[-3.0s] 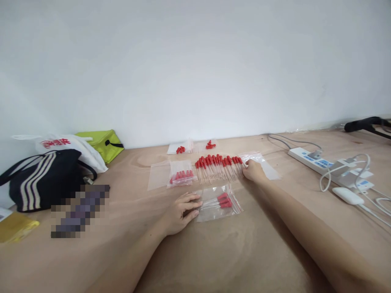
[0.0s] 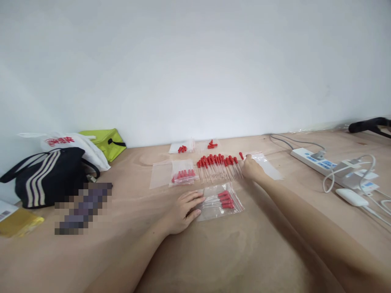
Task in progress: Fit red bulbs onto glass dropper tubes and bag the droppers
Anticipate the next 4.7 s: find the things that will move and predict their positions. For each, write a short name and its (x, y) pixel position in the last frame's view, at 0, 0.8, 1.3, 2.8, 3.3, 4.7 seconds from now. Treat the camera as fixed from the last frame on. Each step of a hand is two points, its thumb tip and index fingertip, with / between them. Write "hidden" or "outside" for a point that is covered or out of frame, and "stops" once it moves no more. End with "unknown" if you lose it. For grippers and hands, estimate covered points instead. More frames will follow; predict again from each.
clear zip bag: (220, 201) (219, 202) (220, 202) (219, 201) (218, 204) (188, 198)
glass dropper with red bulb: (243, 161) (246, 179) (234, 186) (217, 194) (217, 197) hidden
left hand: (199, 211)/(207, 200) (201, 213)/(207, 200) (201, 213)/(206, 197) (200, 211)/(206, 197) (196, 214)/(204, 196) (189, 188)/(184, 175)
right hand: (242, 166)/(244, 159) (244, 176)/(251, 174) (239, 183)/(242, 181) (226, 191)/(229, 185) (228, 187)/(225, 189) (226, 200)/(226, 194)

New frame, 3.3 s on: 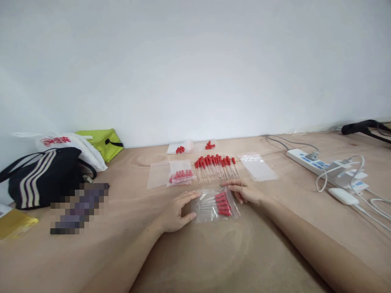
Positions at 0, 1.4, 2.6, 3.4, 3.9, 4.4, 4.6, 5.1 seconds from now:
clear zip bag: (215, 204) (186, 198) (181, 169) stops
clear zip bag: (159, 175) (159, 175) (145, 178) (211, 201) stops
glass dropper with red bulb: (236, 167) (236, 167) (236, 167) (235, 166) (246, 175) (242, 182) (242, 182) (236, 186)
left hand: (193, 214)/(201, 196) (187, 188)/(181, 176) (141, 181)/(145, 179) (208, 225)/(214, 211) (202, 215)/(206, 200) stops
right hand: (225, 187)/(222, 189) (222, 200)/(222, 194) (226, 197)/(225, 196) (236, 166)/(236, 163) (241, 174)/(254, 159) (236, 183)/(248, 168) (236, 183)/(246, 168) (239, 179)/(241, 177)

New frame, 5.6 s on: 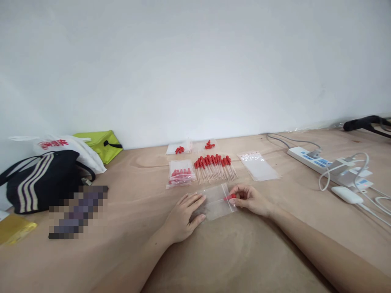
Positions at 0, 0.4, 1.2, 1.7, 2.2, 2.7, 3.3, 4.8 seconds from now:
glass dropper with red bulb: (224, 200) (216, 204) stops
glass dropper with red bulb: (231, 166) (231, 166) (231, 166) (243, 180) (226, 193) (214, 203) stops
glass dropper with red bulb: hidden hidden hidden (231, 167) (231, 167) (231, 167) (231, 166) (224, 193)
left hand: (203, 216)/(207, 198) (202, 215)/(206, 196) (200, 217)/(203, 205) (201, 216)/(205, 205) (200, 216)/(204, 202) (200, 216)/(204, 201) (201, 214)/(205, 206) (201, 215)/(204, 197)
right hand: (230, 202)/(230, 199) (222, 205)/(217, 204) (230, 165)/(233, 159) (238, 180)/(248, 167) (229, 192)/(232, 190) (224, 204)/(223, 203) (231, 166)/(233, 162) (228, 189)/(229, 190)

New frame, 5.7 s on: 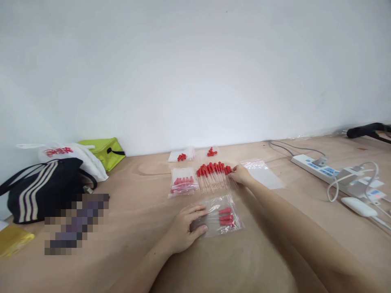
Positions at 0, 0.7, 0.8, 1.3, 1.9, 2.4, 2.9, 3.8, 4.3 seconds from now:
glass dropper with red bulb: (229, 175) (247, 192) (231, 200) (218, 209) (215, 205) (215, 205) (215, 205) hidden hidden
glass dropper with red bulb: (244, 175) (244, 175) (244, 175) (244, 175) (242, 171) (245, 190) (227, 200) (215, 206) hidden
left hand: (205, 228)/(210, 214) (203, 226)/(201, 221) (203, 227)/(204, 215) (205, 226)/(208, 211) (205, 227)/(211, 214) (204, 225)/(210, 210) (204, 225)/(210, 209) (204, 226)/(211, 212) (200, 215)/(206, 205)
right hand: (229, 175)/(231, 172) (246, 188)/(249, 182) (240, 192)/(237, 190) (231, 197)/(230, 204) (240, 175)/(242, 162) (243, 185)/(250, 180) (231, 199)/(235, 197) (228, 201)/(227, 206) (227, 217)/(226, 210)

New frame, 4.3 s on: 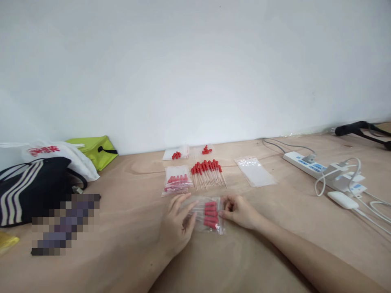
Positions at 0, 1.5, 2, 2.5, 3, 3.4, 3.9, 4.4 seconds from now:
clear zip bag: (205, 215) (157, 184) (154, 186) stops
clear zip bag: (256, 172) (252, 168) (217, 203) (206, 216) (206, 212) (201, 212) stops
glass dropper with red bulb: hidden (222, 174) (222, 174) (222, 174) (222, 174) (226, 171) (243, 184) (235, 189)
left hand: (193, 213)/(199, 203) (148, 193)/(155, 183) (180, 207)/(184, 192) (196, 236)/(207, 215) (202, 229)/(206, 210) (199, 227)/(204, 218) (199, 227)/(206, 213) (198, 226)/(206, 214)
right hand: (220, 214)/(219, 207) (251, 175)/(253, 181) (222, 203)/(229, 201) (213, 226)/(228, 234) (226, 174)/(229, 172) (230, 173)/(230, 169) (240, 181)/(245, 173) (232, 186)/(240, 176)

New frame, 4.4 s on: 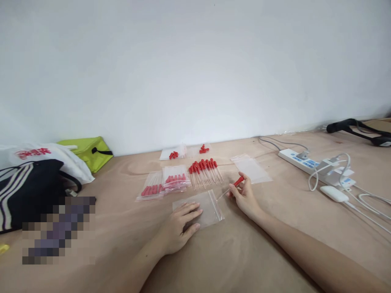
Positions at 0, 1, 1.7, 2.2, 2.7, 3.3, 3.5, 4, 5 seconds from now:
clear zip bag: (200, 210) (200, 209) (207, 207) (209, 207) stops
glass dropper with red bulb: (233, 187) (211, 208) stops
glass dropper with red bulb: (218, 169) (218, 169) (218, 169) (218, 169) (233, 167) (243, 184) (243, 185) (223, 198) (210, 207)
left hand: (197, 225)/(204, 212) (196, 222)/(202, 204) (193, 222)/(199, 210) (194, 222)/(200, 211) (194, 223)/(199, 211) (194, 222)/(199, 206) (194, 223)/(199, 206) (194, 222)/(199, 203) (194, 222)/(203, 213)
right hand: (230, 184)/(237, 174) (220, 209)/(218, 206) (222, 205)/(227, 211) (222, 173)/(224, 171) (231, 171)/(234, 159) (239, 181)/(249, 172) (240, 181)/(249, 173) (229, 195)/(230, 192) (225, 189)/(226, 191)

